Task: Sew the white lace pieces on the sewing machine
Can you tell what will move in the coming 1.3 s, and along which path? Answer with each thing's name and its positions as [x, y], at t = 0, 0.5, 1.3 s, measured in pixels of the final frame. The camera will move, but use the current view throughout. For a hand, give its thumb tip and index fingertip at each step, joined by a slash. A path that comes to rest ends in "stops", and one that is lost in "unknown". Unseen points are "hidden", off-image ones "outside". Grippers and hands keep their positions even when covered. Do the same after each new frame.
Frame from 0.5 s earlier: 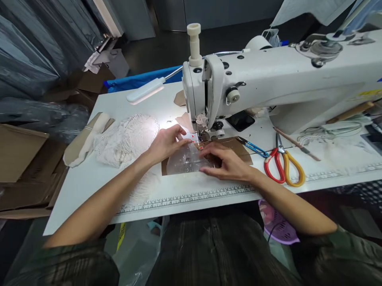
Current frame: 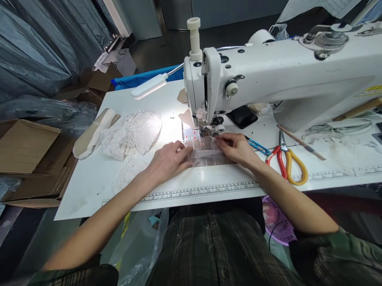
left hand: [193, 164]/[191, 152] [201, 179]/[206, 164] [189, 163]/[196, 151]
right hand: [215, 143]/[211, 144] [221, 152]/[222, 150] [204, 134]/[205, 140]

